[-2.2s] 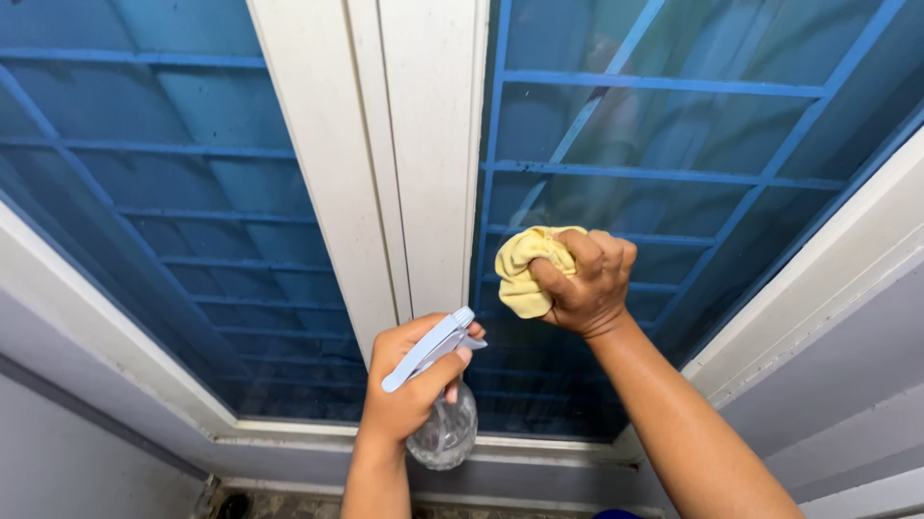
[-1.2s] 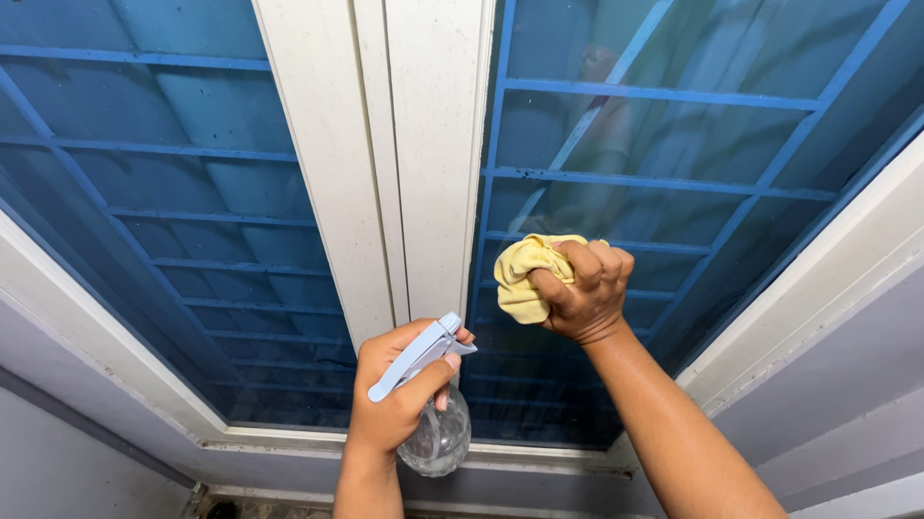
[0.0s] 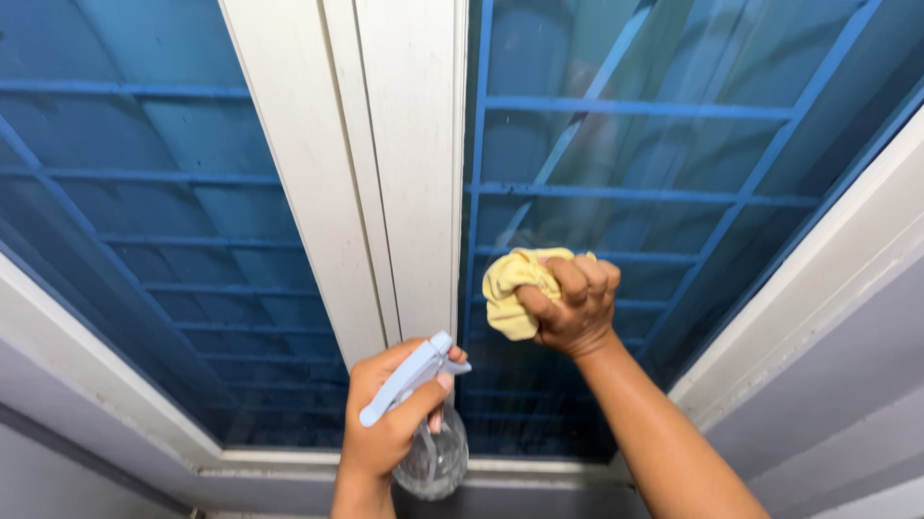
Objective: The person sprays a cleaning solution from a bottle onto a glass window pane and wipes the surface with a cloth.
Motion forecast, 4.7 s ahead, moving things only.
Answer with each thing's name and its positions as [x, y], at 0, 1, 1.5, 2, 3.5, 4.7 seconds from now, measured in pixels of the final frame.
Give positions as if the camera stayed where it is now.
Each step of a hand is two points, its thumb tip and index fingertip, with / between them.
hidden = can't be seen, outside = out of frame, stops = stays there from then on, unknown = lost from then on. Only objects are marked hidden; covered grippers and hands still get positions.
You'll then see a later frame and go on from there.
yellow cloth: [523, 290] [626, 221] [511, 334] [615, 207] [483, 272] [485, 265]
right hand: [501, 300]/[522, 291] [600, 225]/[629, 203] [504, 347]/[500, 336] [584, 210]/[627, 185] [455, 288]/[468, 273] [458, 285]/[474, 261]

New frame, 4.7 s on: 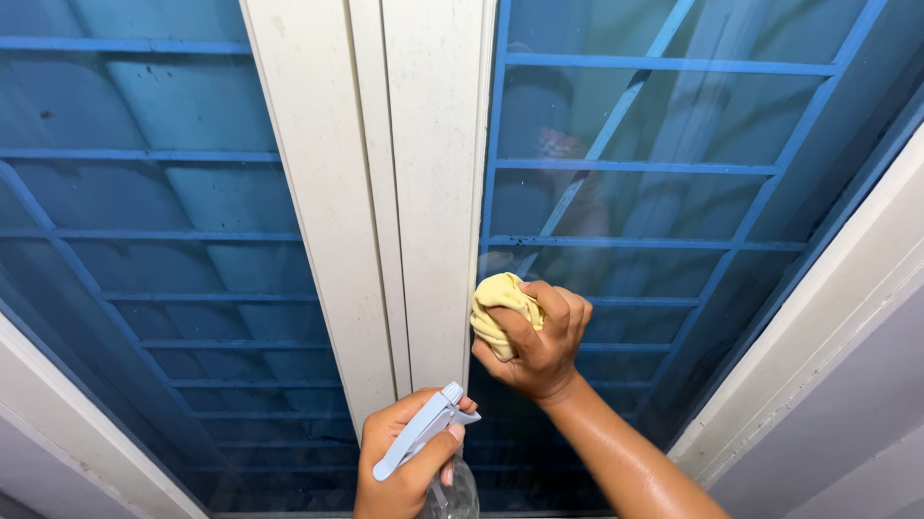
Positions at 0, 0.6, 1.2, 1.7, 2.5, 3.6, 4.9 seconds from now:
yellow cloth: [502, 313] [556, 368] [506, 371] [506, 365] [568, 348] stops
right hand: [475, 332]/[492, 309] [528, 381]/[550, 363] [498, 387]/[499, 370] [484, 372]/[495, 361] [534, 352]/[561, 346] stops

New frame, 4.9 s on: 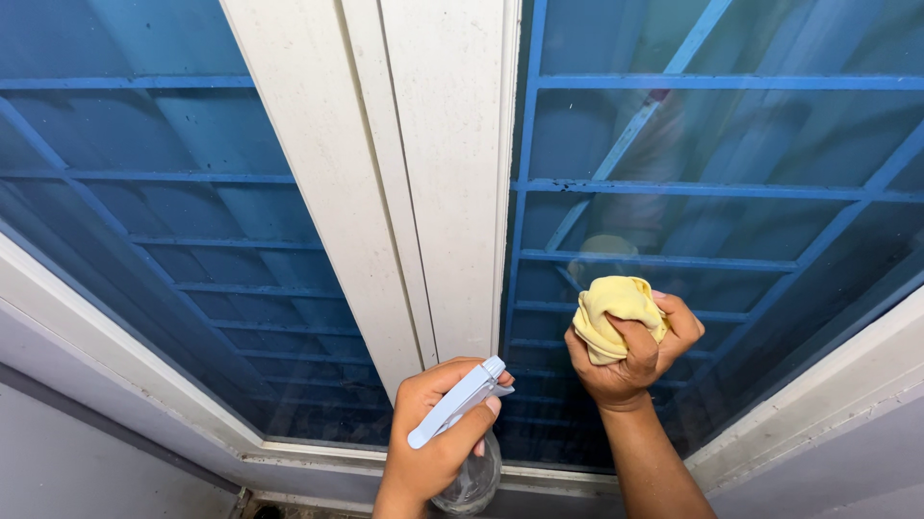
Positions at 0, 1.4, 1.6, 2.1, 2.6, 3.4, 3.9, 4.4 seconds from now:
clear spray bottle with pale blue trigger: [463, 434] [496, 432] [513, 432] [495, 442] [457, 449] [443, 436] [444, 438] [448, 443]
yellow cloth: [616, 316] [606, 321] [599, 325] [598, 325] [608, 315] [616, 316] [613, 313] [583, 333]
left hand: [495, 401]/[507, 377] [532, 406]/[543, 391] [551, 408]/[563, 393] [530, 413]/[541, 393] [492, 413]/[505, 392] [472, 399]/[480, 379] [474, 401]/[485, 380] [479, 404]/[489, 384]
right hand: [571, 315]/[613, 317] [560, 327]/[606, 322] [554, 334]/[593, 328] [558, 329]/[589, 327] [569, 321]/[601, 318] [572, 317]/[612, 319] [576, 322]/[605, 298] [548, 341]/[571, 326]

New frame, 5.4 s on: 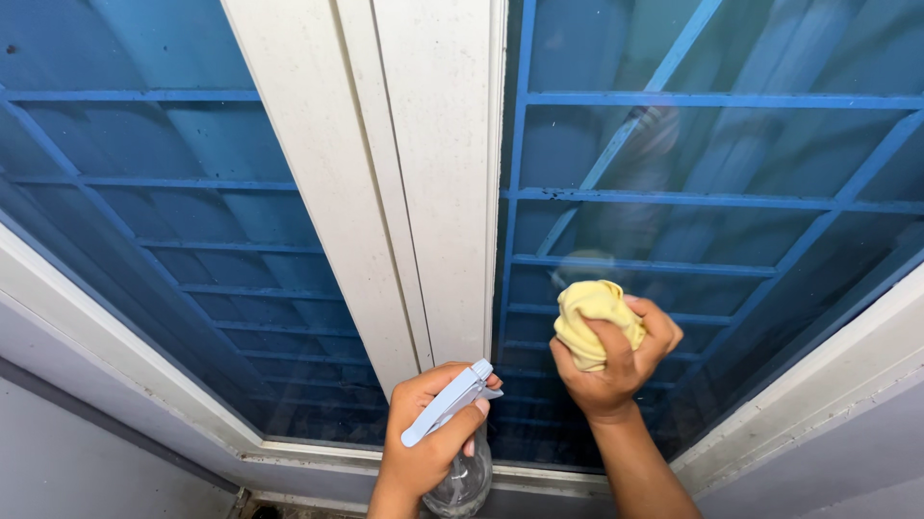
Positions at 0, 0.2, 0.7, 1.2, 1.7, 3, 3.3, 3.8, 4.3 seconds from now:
clear spray bottle with pale blue trigger: [455, 435] [457, 437] [451, 433] [454, 433] [476, 434] [524, 446] [555, 457] [562, 465] [575, 469]
left hand: [485, 401]/[497, 383] [487, 406]/[499, 386] [481, 400]/[493, 378] [484, 399]/[496, 379] [512, 410]/[523, 391] [564, 438]/[579, 425] [590, 466]/[608, 450] [594, 477]/[614, 457] [605, 478]/[626, 461]

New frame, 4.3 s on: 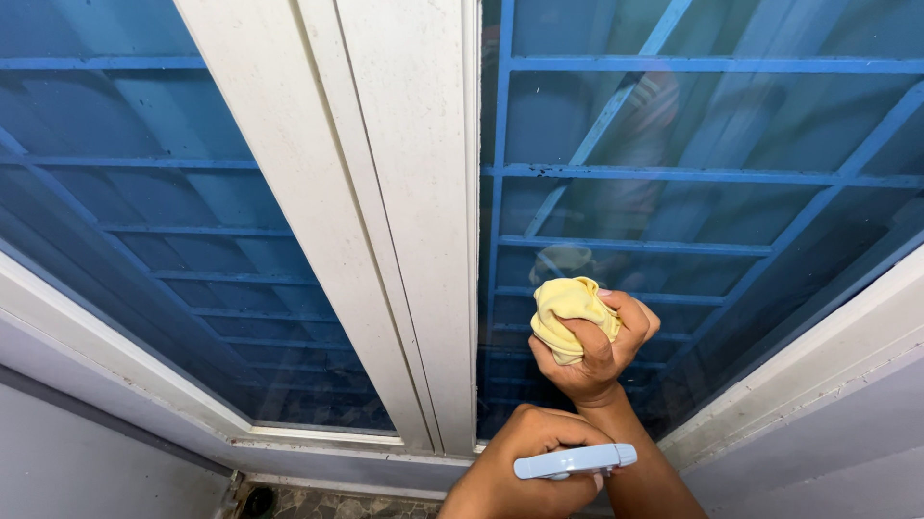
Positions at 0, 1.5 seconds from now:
left hand: [596, 481]/[619, 463] [619, 470]/[631, 461]

